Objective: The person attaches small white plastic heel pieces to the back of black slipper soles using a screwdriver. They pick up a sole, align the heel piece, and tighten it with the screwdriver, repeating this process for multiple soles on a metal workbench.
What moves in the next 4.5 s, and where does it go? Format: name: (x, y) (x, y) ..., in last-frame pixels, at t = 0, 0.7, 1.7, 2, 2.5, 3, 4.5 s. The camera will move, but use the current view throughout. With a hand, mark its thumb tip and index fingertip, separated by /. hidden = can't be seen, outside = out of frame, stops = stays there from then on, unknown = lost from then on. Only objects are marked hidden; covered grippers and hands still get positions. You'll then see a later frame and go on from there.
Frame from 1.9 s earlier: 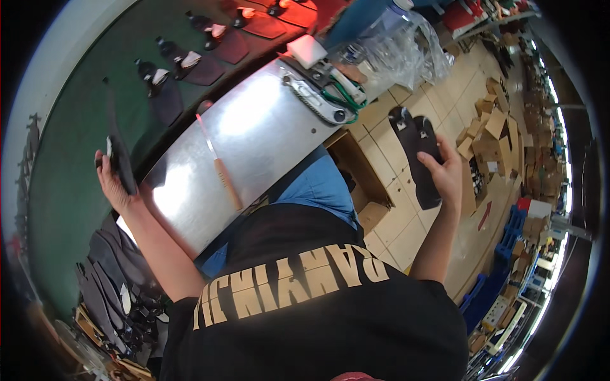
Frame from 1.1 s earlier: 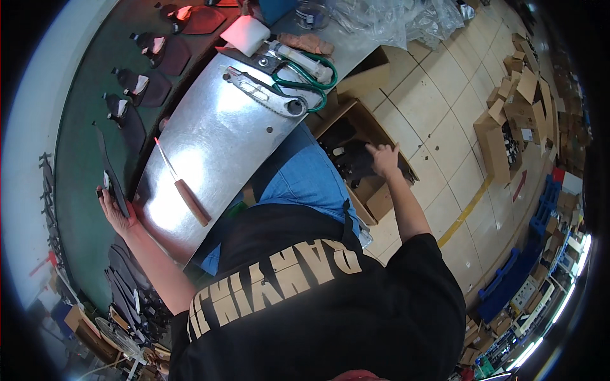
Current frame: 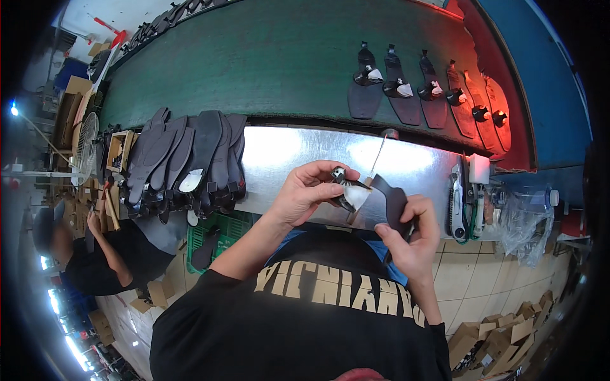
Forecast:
black shoe sole: (393, 205) (379, 211) (381, 221) (379, 225) (383, 221) (379, 220) (377, 223)
black and white heel piece: (351, 190) (350, 195) (352, 204) (352, 214) (363, 208) (364, 204) (355, 209)
left hand: (337, 190)/(344, 171) (346, 200)/(354, 178) (343, 213)/(356, 193) (337, 217)/(357, 201) (347, 212)/(369, 193) (348, 210)/(367, 190) (352, 196)/(367, 187)
right hand: (380, 227)/(405, 217) (372, 227)/(381, 199) (373, 229)/(378, 202) (374, 232)/(379, 206) (376, 226)/(381, 201) (373, 227)/(370, 217) (378, 224)/(386, 216)

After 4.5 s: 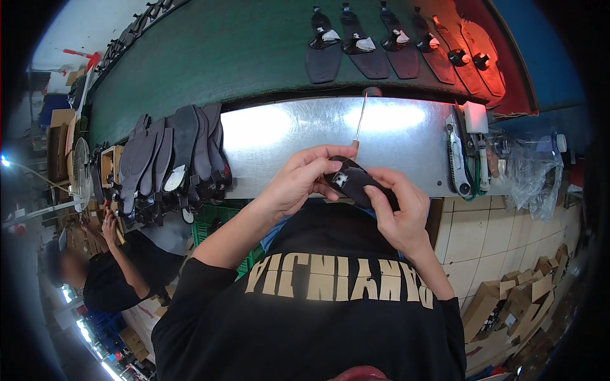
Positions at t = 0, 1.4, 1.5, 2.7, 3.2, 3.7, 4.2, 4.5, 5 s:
wooden-handled metal tool: (357, 135) (357, 135) (357, 135) (348, 158) (335, 177) (339, 168) (345, 163) (342, 161) (335, 170)
black shoe sole: (368, 189) (346, 186) (340, 172) (359, 131) (363, 149) (353, 152) (352, 80) (347, 106) (338, 97)
black and white heel piece: (340, 177) (276, 184) (263, 175) (313, 171) (307, 166) (295, 163) (308, 161) (317, 157) (322, 165)
left hand: (335, 163)/(351, 151) (298, 164)/(308, 161) (277, 154)/(290, 147) (317, 140)/(325, 147) (282, 126)/(325, 150) (250, 136)/(324, 148) (285, 109)/(319, 126) (309, 113)/(339, 121) (308, 109)/(339, 126)
right hand: (368, 190)/(375, 180) (379, 145)/(370, 144) (392, 129)/(381, 127) (357, 174)/(351, 155) (345, 181)/(340, 167) (350, 178)/(349, 175) (353, 177)/(352, 174) (351, 171)/(352, 170) (348, 180)/(350, 181)

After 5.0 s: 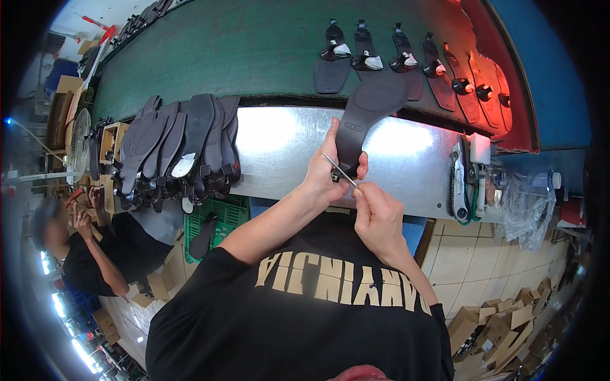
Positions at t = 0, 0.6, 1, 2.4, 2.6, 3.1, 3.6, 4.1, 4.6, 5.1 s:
wooden-handled metal tool: (350, 181) (353, 197) (384, 183) hidden (410, 159) stops
black shoe sole: (364, 112) (407, 180) (425, 161) (441, 147) stops
black shoe sole: (332, 63) (332, 63) (332, 63) (389, 152) (456, 172) (396, 187) (393, 190) (393, 195) (396, 204) (397, 204)
black and white heel piece: (339, 174) (356, 194) (376, 182) hidden hidden (446, 198) stops
black and white heel piece: (335, 51) (335, 51) (335, 51) (381, 135) (376, 155) (361, 169) (361, 172) (361, 175) (367, 186) (371, 188)
left hand: (331, 119)/(357, 140) (368, 137)/(383, 172) (384, 133)/(404, 155) (362, 132)/(366, 119) (365, 156)/(369, 141) (354, 170)/(360, 149) (354, 176)/(361, 153) (354, 188)/(365, 162) (347, 190)/(369, 174) (347, 189)/(372, 175)
right hand: (359, 192)/(361, 193) (365, 208)/(367, 177) (392, 197)/(399, 181) (425, 150)/(418, 139) (464, 172)/(457, 146) (388, 207)/(404, 170) (384, 210)/(395, 183) (388, 210)/(395, 180) (385, 211)/(391, 183) (382, 205)/(387, 179)

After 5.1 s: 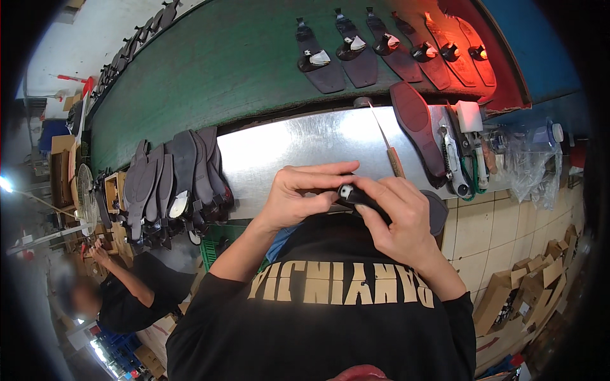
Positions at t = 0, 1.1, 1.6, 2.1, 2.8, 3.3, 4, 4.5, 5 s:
wooden-handled metal tool: (391, 150) (391, 150) (391, 150) (391, 150) (391, 150) (391, 150) (325, 188) (333, 187) (337, 183)
black shoe sole: (376, 204) (371, 204) (371, 197) (375, 198) (364, 209) (342, 147) (341, 130) (350, 137) (349, 147)
black and white heel piece: (347, 193) (348, 175) (343, 172) (335, 189) (332, 201) (255, 174) (315, 176) (319, 182) (313, 174)
left hand: (328, 197)/(348, 178) (336, 188)/(352, 165) (332, 181)/(350, 159) (335, 164)/(350, 170) (341, 188)/(348, 186) (263, 158)/(274, 145) (306, 150)/(319, 154) (315, 153)/(326, 161) (282, 148)/(317, 156)
right hand: (366, 206)/(362, 180) (358, 216)/(358, 200) (354, 210)/(358, 199) (361, 194)/(367, 188) (355, 199)/(361, 194) (405, 146)/(408, 127) (341, 200)/(340, 164) (346, 194)/(345, 167) (345, 192)/(341, 170)

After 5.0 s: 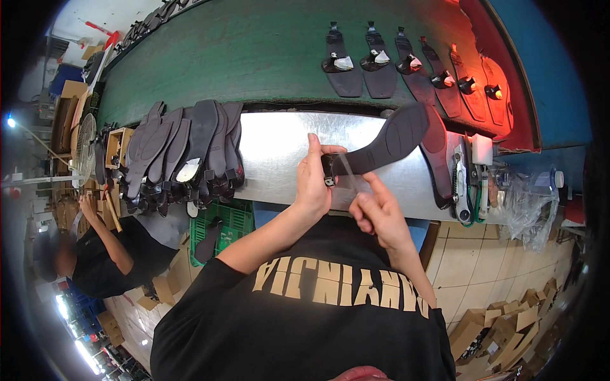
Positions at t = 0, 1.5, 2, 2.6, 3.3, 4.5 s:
wooden-handled metal tool: (354, 183) (352, 182) (323, 207) (429, 179) (395, 141) (399, 163)
black shoe sole: (384, 148) (309, 114) (311, 110) (451, 144) stops
black shoe sole: (341, 68) (341, 68) (341, 68) (341, 68) (338, 59) (397, 183)
black and white heel piece: (330, 171) (328, 176) (331, 174) (376, 182) (431, 193) (431, 193)
black and white heel piece: (337, 64) (337, 64) (337, 64) (337, 64) (342, 68) (363, 174)
left hand: (311, 137)/(340, 153) (315, 138)/(328, 154) (304, 133)/(329, 153) (362, 107)/(357, 90) (341, 71)/(335, 61) (352, 172)/(357, 151)
right hand: (360, 194)/(358, 172) (359, 191)/(357, 181) (338, 215)/(343, 213) (425, 188)/(430, 181) (394, 164)/(398, 145) (386, 202)/(403, 173)

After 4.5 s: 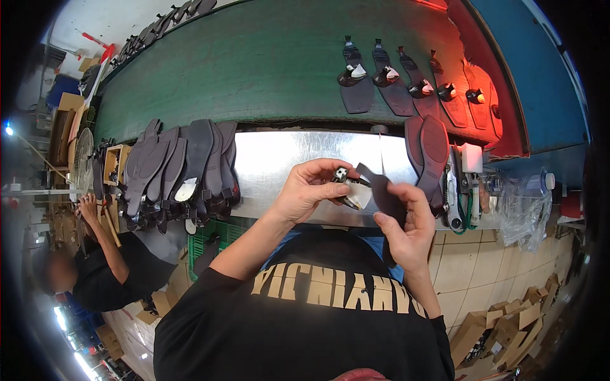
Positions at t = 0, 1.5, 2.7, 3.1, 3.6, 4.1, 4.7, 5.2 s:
black shoe sole: (386, 198) (375, 217) (371, 210) (369, 212) (369, 213) (368, 213) (367, 217) (360, 220)
black and white heel piece: (353, 190) (347, 202) (356, 193) (353, 193) (357, 189) (348, 194) (339, 209) (336, 214)
left hand: (343, 189)/(347, 169) (332, 209)/(352, 190) (340, 200)/(358, 178) (342, 204)/(358, 180) (344, 201)/(361, 178) (335, 187)/(355, 176) (340, 199)/(350, 189) (343, 203)/(349, 203)
right hand: (376, 216)/(391, 188) (373, 225)/(376, 200) (370, 214)/(368, 208) (364, 224)/(365, 212) (360, 221)/(366, 211) (358, 225)/(369, 197) (357, 223)/(366, 203) (360, 215)/(364, 209)

